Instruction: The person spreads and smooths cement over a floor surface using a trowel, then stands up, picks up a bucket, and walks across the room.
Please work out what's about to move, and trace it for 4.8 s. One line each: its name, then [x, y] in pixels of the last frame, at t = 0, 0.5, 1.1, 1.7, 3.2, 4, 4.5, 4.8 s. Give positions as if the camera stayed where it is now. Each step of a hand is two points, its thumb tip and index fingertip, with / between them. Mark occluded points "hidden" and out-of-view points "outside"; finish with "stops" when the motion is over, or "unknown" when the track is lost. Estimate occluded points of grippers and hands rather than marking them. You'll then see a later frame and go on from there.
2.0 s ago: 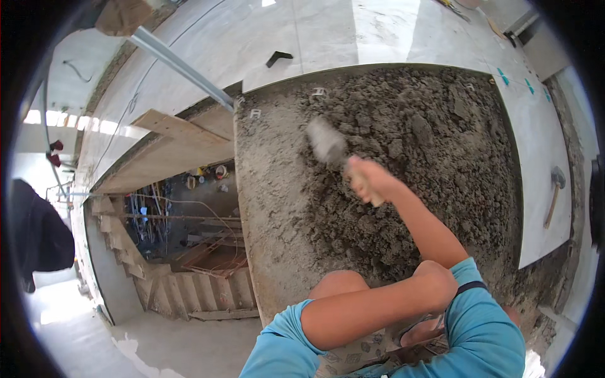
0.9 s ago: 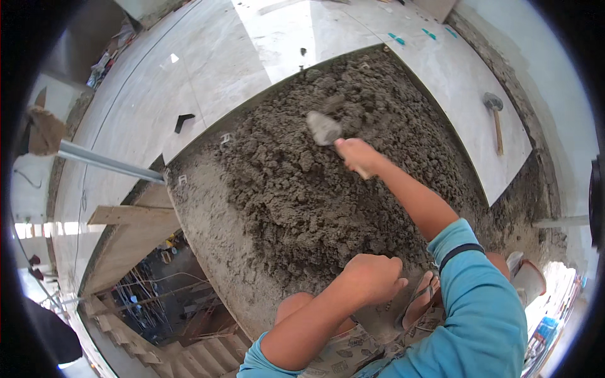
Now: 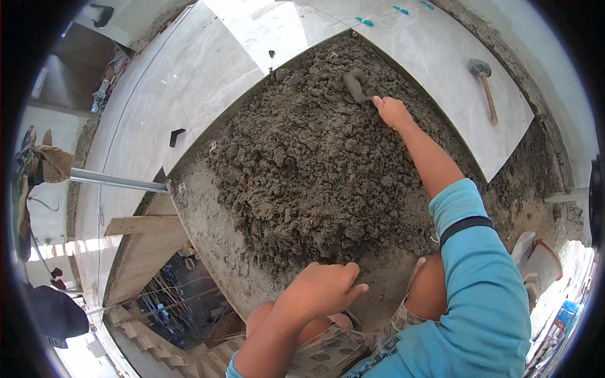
metal trowel with wooden handle: [361, 94] [400, 103] [383, 120] [421, 149] [450, 179] [378, 179] [359, 228] [335, 214]
left hand: [366, 287]/[343, 284] [360, 298]/[338, 294] [362, 301]/[342, 296] [357, 308]/[339, 299] [358, 315]/[343, 305] [372, 329]/[357, 318] [370, 344]/[357, 333] [368, 339]/[356, 327]
right hand: [375, 96]/[384, 111] [410, 106]/[407, 127] [397, 128]/[407, 135] [435, 165]/[438, 162] [454, 191]/[463, 189] [399, 199]/[403, 183] [373, 242]/[375, 230] [351, 228]/[350, 220]

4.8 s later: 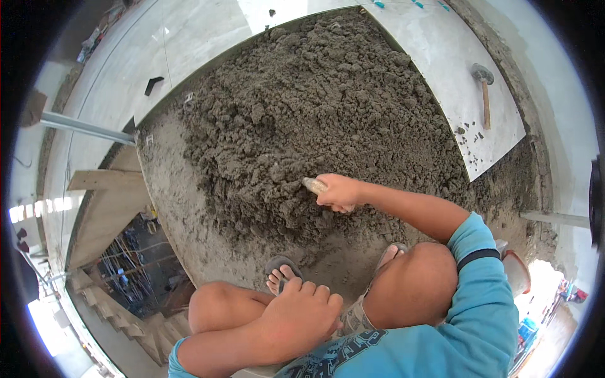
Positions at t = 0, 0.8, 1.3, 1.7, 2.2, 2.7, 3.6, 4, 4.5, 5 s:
metal trowel with wooden handle: [307, 182] [380, 83] [377, 188] [342, 172] [367, 104] [401, 31] [347, 203] [357, 200] [351, 51] [362, 67]
left hand: [334, 325]/[321, 310] [340, 312]/[325, 297] [328, 306]/[310, 288] [337, 314]/[326, 297] [341, 293]/[324, 279] [351, 292]/[331, 278] [327, 302]/[314, 290] [327, 299]/[312, 285] [339, 292]/[321, 278] [339, 289]/[321, 275]
right hand: [323, 200]/[322, 192] [392, 114]/[392, 112] [390, 201]/[397, 208] [350, 178]/[357, 186] [387, 116]/[385, 128] [399, 49]/[407, 41] [353, 206]/[355, 215] [372, 206]/[363, 204] [362, 62]/[367, 68] [371, 84]/[369, 89]

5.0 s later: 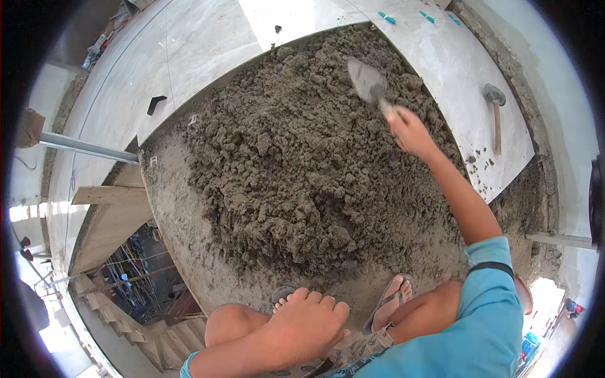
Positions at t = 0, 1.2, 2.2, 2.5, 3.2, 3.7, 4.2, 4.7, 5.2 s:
metal trowel with wooden handle: [376, 93] [323, 220] [318, 182] [347, 203] [309, 209] [356, 235] [296, 159] [264, 90] [306, 97]
left hand: [345, 333]/[329, 320] [335, 364]/[323, 353] [333, 364]/[321, 347] [335, 364]/[323, 351] [338, 359]/[327, 348] [332, 366]/[325, 346] [340, 363]/[327, 353] [341, 340]/[331, 330] [332, 327]/[322, 312]
right hand: [386, 113]/[384, 116] [355, 245]/[341, 227] [335, 198]/[336, 187] [366, 211]/[364, 199] [345, 209]/[328, 207] [382, 241]/[373, 232] [317, 169]/[316, 157] [276, 99]/[282, 90] [325, 101]/[335, 113]

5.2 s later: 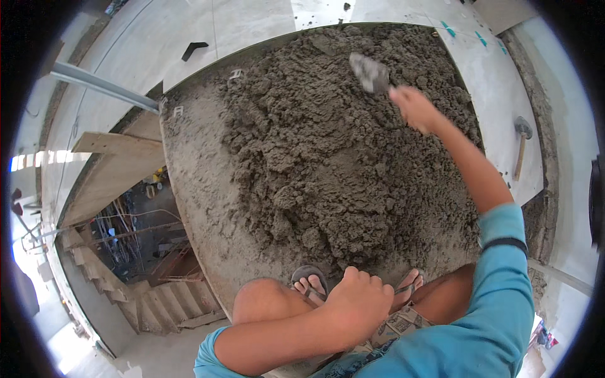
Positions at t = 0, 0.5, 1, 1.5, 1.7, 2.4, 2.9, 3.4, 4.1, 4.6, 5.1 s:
metal trowel with wooden handle: [378, 81] [381, 140] [397, 65] [405, 49] [374, 43] [376, 265] [379, 249] [342, 195] [308, 167] [288, 253] [279, 166]
left hand: [382, 313]/[376, 298] [395, 310]/[391, 292] [396, 315]/[392, 297] [386, 312]/[389, 299] [386, 311]/[388, 299] [388, 358]/[387, 350] [381, 352]/[382, 344] [385, 344]/[388, 332] [392, 335]/[394, 321] [388, 342]/[393, 327] [389, 345]/[391, 333]
right hand: [398, 92]/[401, 105] [395, 143]/[408, 141] [411, 68]/[415, 78] [415, 45]/[412, 55] [383, 47]/[387, 57] [402, 271]/[401, 263] [393, 245]/[397, 235] [367, 205]/[372, 197] [317, 168]/[330, 180] [298, 266]/[304, 266] [283, 175]/[287, 184]

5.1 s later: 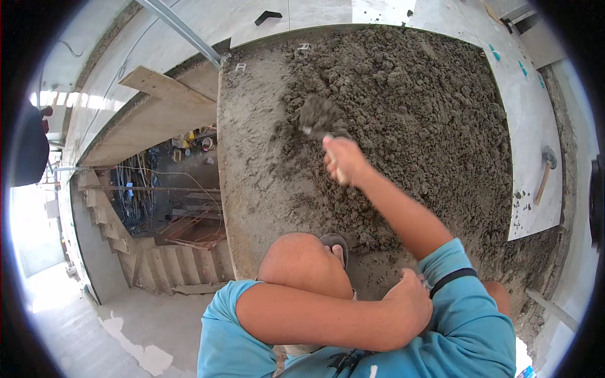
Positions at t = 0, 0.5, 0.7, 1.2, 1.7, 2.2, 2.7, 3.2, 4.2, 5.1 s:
metal trowel with wooden handle: [323, 130] [299, 157] [302, 122] [316, 92] [346, 114] [382, 88] [367, 75] [343, 66] [325, 67] [408, 54]
left hand: [406, 316]/[408, 304] [404, 311]/[405, 299] [398, 307]/[394, 299] [404, 301]/[406, 289] [411, 302]/[409, 293] [412, 296]/[413, 286] [407, 303]/[410, 289] [405, 301]/[412, 288] [400, 303]/[404, 292] [403, 305]/[409, 294]
right hand: [326, 139]/[327, 149] [302, 167]/[309, 173] [308, 123]/[311, 133] [329, 94]/[331, 108] [357, 116]/[363, 129] [391, 99]/[391, 112] [369, 80]/[357, 86] [347, 71]/[351, 87] [327, 76]/[326, 88] [380, 59]/[382, 68]

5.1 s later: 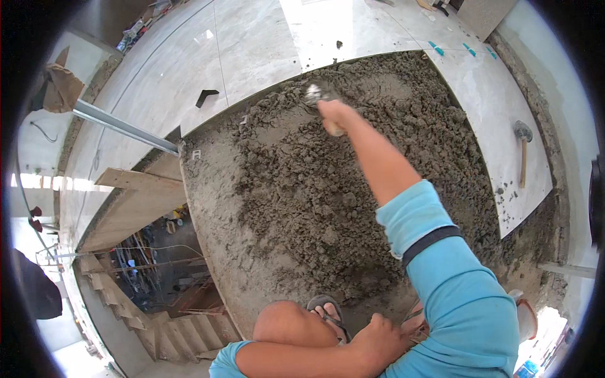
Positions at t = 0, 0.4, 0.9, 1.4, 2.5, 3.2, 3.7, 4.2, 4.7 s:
metal trowel with wooden handle: [320, 100] [260, 165] [401, 93] [383, 81] [313, 107] [289, 138] [259, 112] [331, 71] [324, 78]
left hand: [379, 349]/[384, 337] [378, 349]/[376, 342] [374, 352]/[377, 340] [354, 348]/[354, 325] [347, 371]/[344, 352] [351, 372]/[344, 352] [352, 375]/[347, 356] outside/[347, 351] [340, 373]/[333, 359]
right hand: [293, 118]/[300, 125] [272, 167]/[283, 170] [401, 92]/[402, 106] [386, 84]/[392, 90] [314, 108]/[325, 117] [299, 145]/[307, 142] [278, 121]/[276, 116] [346, 85]/[342, 78] [343, 93]/[336, 84]

